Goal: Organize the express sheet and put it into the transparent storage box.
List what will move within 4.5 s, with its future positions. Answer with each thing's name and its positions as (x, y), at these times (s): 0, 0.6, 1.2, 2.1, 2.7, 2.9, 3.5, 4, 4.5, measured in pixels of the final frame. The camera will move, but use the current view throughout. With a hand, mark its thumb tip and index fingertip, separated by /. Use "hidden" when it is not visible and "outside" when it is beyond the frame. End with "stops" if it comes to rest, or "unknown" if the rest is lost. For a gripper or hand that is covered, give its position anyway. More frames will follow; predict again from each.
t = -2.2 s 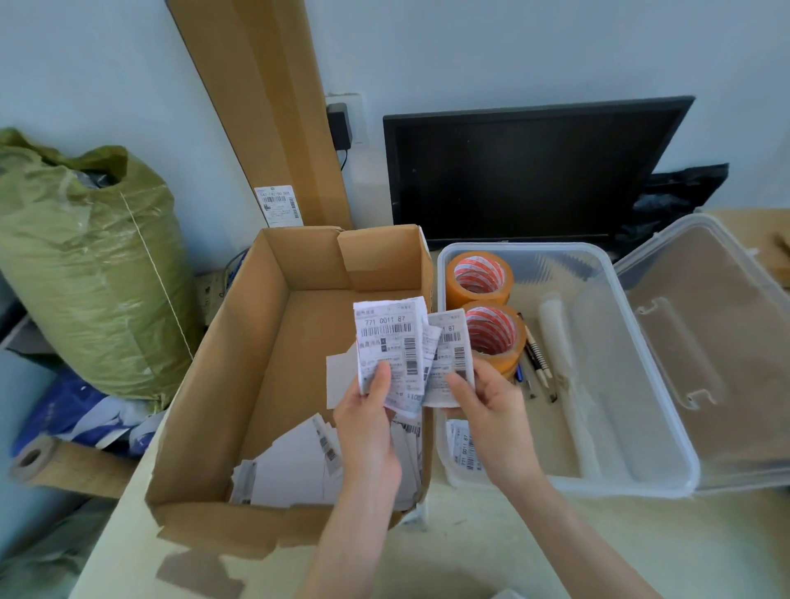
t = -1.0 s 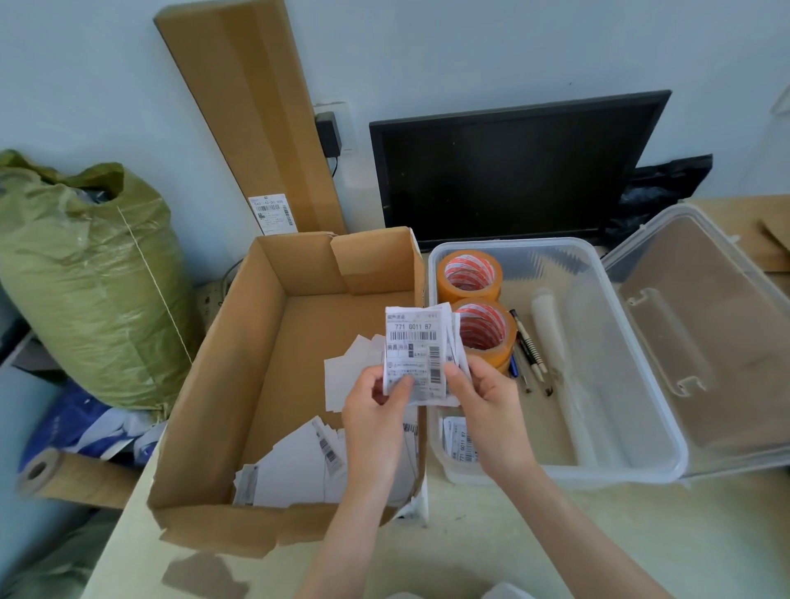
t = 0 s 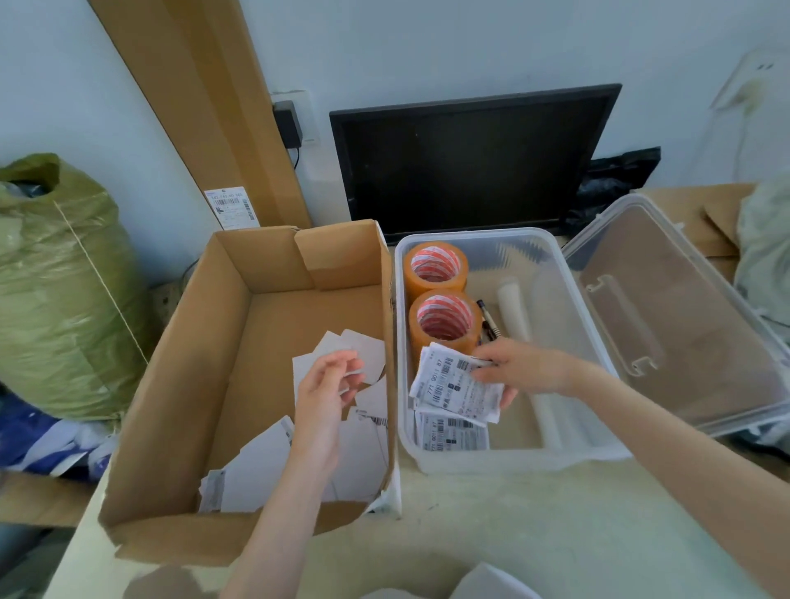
stack of shipping labels: (457, 384) (452, 426) (436, 432) stops
stack of shipping labels: (309, 371) (309, 371) (318, 373) (308, 343) (385, 374) (388, 373) (401, 362) (397, 366) (374, 357)
left hand: (341, 355)/(358, 353) (336, 372)/(355, 371) (332, 402)/(312, 381) (302, 354)/(304, 353) (371, 369)/(370, 339) (349, 353)/(366, 341) (344, 387)/(315, 363) (301, 348)/(306, 362) (345, 332)/(354, 348)
right hand: (472, 373)/(463, 382) (467, 415)/(449, 395) (404, 386)/(389, 378) (413, 382)/(397, 374) (412, 370)/(406, 359) (414, 373)/(405, 366) (427, 368)/(418, 361) (424, 371)/(415, 364) (417, 364)/(399, 360)

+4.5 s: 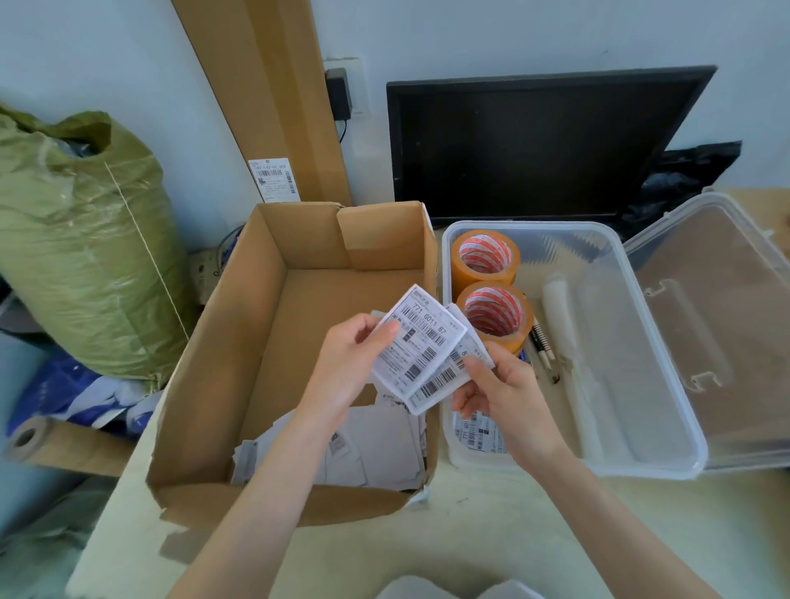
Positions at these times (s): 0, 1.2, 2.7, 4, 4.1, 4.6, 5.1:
stack of shipping labels: (430, 351) (430, 324) (358, 353) (352, 344) (351, 345) (349, 333) (349, 320)
left hand: (397, 321)/(403, 337) (367, 358)/(383, 316) (319, 324)/(323, 283) (335, 335)/(339, 286) (333, 337)/(340, 293) (307, 306)/(303, 307) (317, 323)/(316, 301)
right hand: (468, 359)/(448, 353) (460, 330)/(444, 324) (394, 329)/(383, 329) (384, 343)/(376, 343) (383, 344)/(375, 344) (392, 338)/(391, 324) (384, 328)/(374, 303)

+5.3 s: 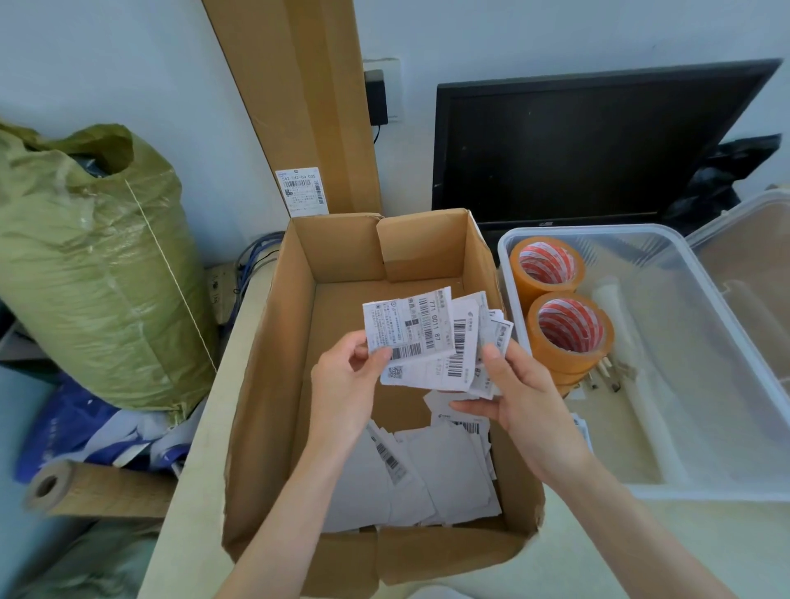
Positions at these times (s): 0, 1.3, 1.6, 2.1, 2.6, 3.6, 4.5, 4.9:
stack of shipping labels: (434, 342) (386, 368) (399, 355) (422, 372) (391, 365) (398, 375) (390, 363) (464, 348)
left hand: (387, 345)/(385, 325) (368, 379)/(370, 365) (353, 471)/(373, 413) (355, 460)/(376, 448) (346, 375)/(350, 375) (395, 351)/(385, 315) (382, 369)/(383, 354) (427, 328)/(440, 326)
right hand: (483, 348)/(462, 323) (413, 357)/(404, 357) (428, 333)/(419, 340) (447, 351)/(436, 356) (431, 349)/(423, 355) (419, 362)/(417, 358) (419, 360)/(404, 348) (485, 344)/(476, 336)

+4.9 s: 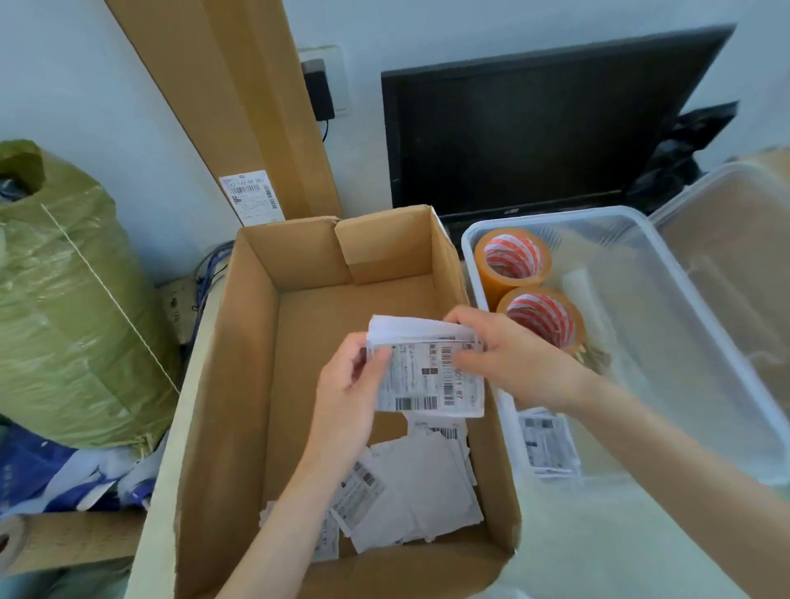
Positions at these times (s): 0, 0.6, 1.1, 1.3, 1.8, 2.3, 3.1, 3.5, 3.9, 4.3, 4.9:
stack of shipping labels: (425, 368) (547, 440) stops
stack of large shipping labels: (393, 492) (393, 492) (393, 492) (393, 492) (378, 496) (367, 364) (352, 364) (352, 363) (273, 331) (350, 374) (345, 349)
left hand: (387, 345)/(401, 341) (432, 403)/(453, 405) (400, 400)/(412, 400) (402, 452)/(402, 437) (406, 476)/(403, 462) (320, 390)/(322, 374) (280, 344)/(315, 339) (312, 360)/(304, 348) (238, 345)/(220, 330) (317, 368)/(313, 361) (320, 361)/(316, 343)
right hand: (451, 355)/(440, 348) (575, 419)/(542, 415) (568, 391)/(543, 388) (493, 373)/(474, 374) (435, 376)/(418, 378) (383, 334)/(373, 356) (388, 356)/(373, 345) (393, 349)/(379, 347) (391, 381)/(384, 363) (389, 348)/(375, 345) (375, 358)/(357, 347)

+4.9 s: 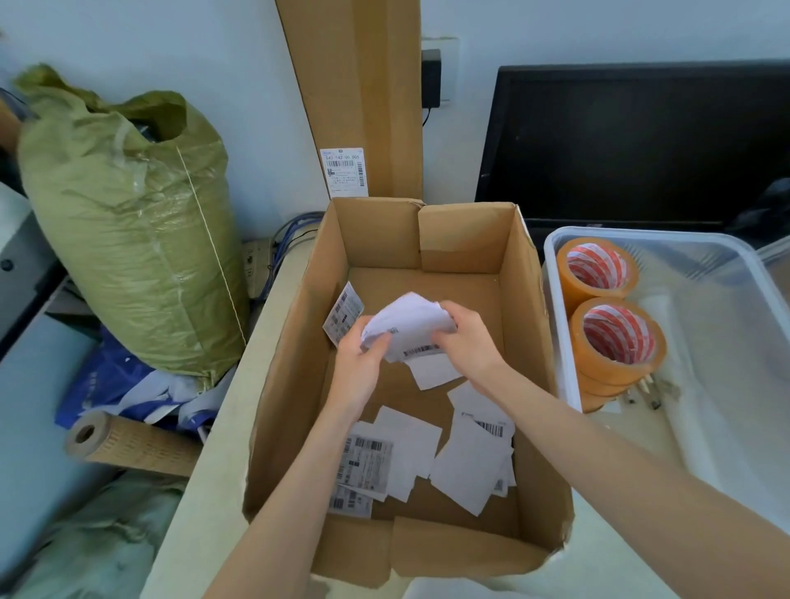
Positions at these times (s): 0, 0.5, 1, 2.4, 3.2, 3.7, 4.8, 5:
stack of large shipping labels: (409, 327) (405, 364) (407, 361) (397, 371) (400, 377) (403, 362) (410, 352) (396, 329)
left hand: (390, 331)/(388, 314) (394, 365)/(372, 322) (385, 366)/(380, 331) (352, 357)/(358, 358) (354, 339)/(376, 342) (376, 346)/(384, 339) (364, 318)/(374, 338) (340, 313)/(352, 322)
right hand: (441, 339)/(426, 325) (439, 363)/(420, 346) (443, 364)/(418, 353) (430, 367)/(417, 362) (425, 378)/(414, 357) (427, 367)/(414, 355) (440, 355)/(425, 353) (461, 328)/(445, 324)

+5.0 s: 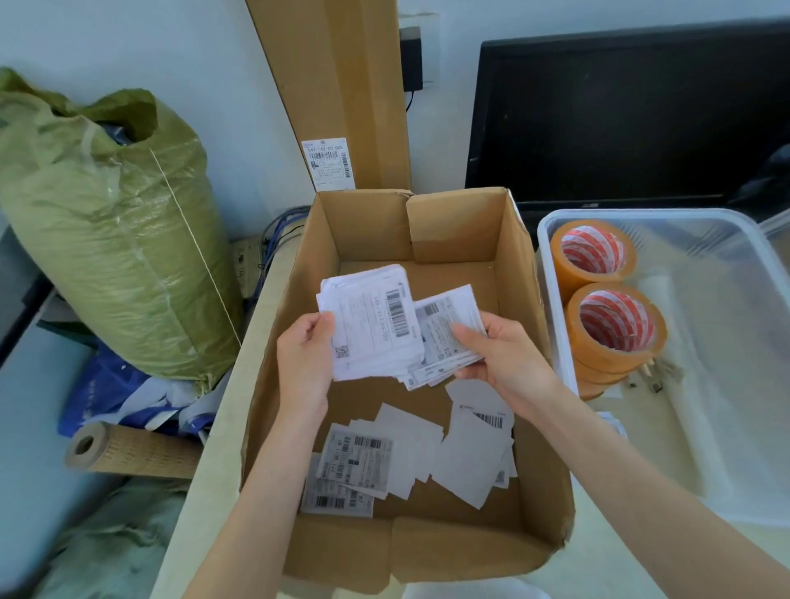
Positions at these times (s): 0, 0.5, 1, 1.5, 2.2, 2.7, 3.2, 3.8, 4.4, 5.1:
stack of large shipping labels: (385, 327) (406, 318) (416, 325) (394, 365) (498, 342) (653, 444) (608, 441) stops
single small shipping label: (337, 312) (337, 312) (337, 312) (337, 312) (337, 312) (337, 312) (337, 312) (337, 312) (337, 312) (361, 316)
left hand: (328, 313)/(341, 322) (393, 347)/(366, 325) (389, 325)/(383, 301) (380, 367)/(372, 338) (464, 323)/(471, 300) (513, 363)/(529, 378) (492, 379)/(511, 392) (381, 331)/(376, 316) (331, 300)/(346, 269) (358, 306)/(362, 300)
right hand: (452, 324)/(437, 320) (453, 317)/(441, 297) (432, 346)/(421, 330) (424, 372)/(419, 350) (515, 340)/(496, 303) (665, 441)/(649, 426) (632, 420)/(617, 395) (507, 315)/(492, 306) (457, 350)/(470, 329) (454, 356)/(465, 337)

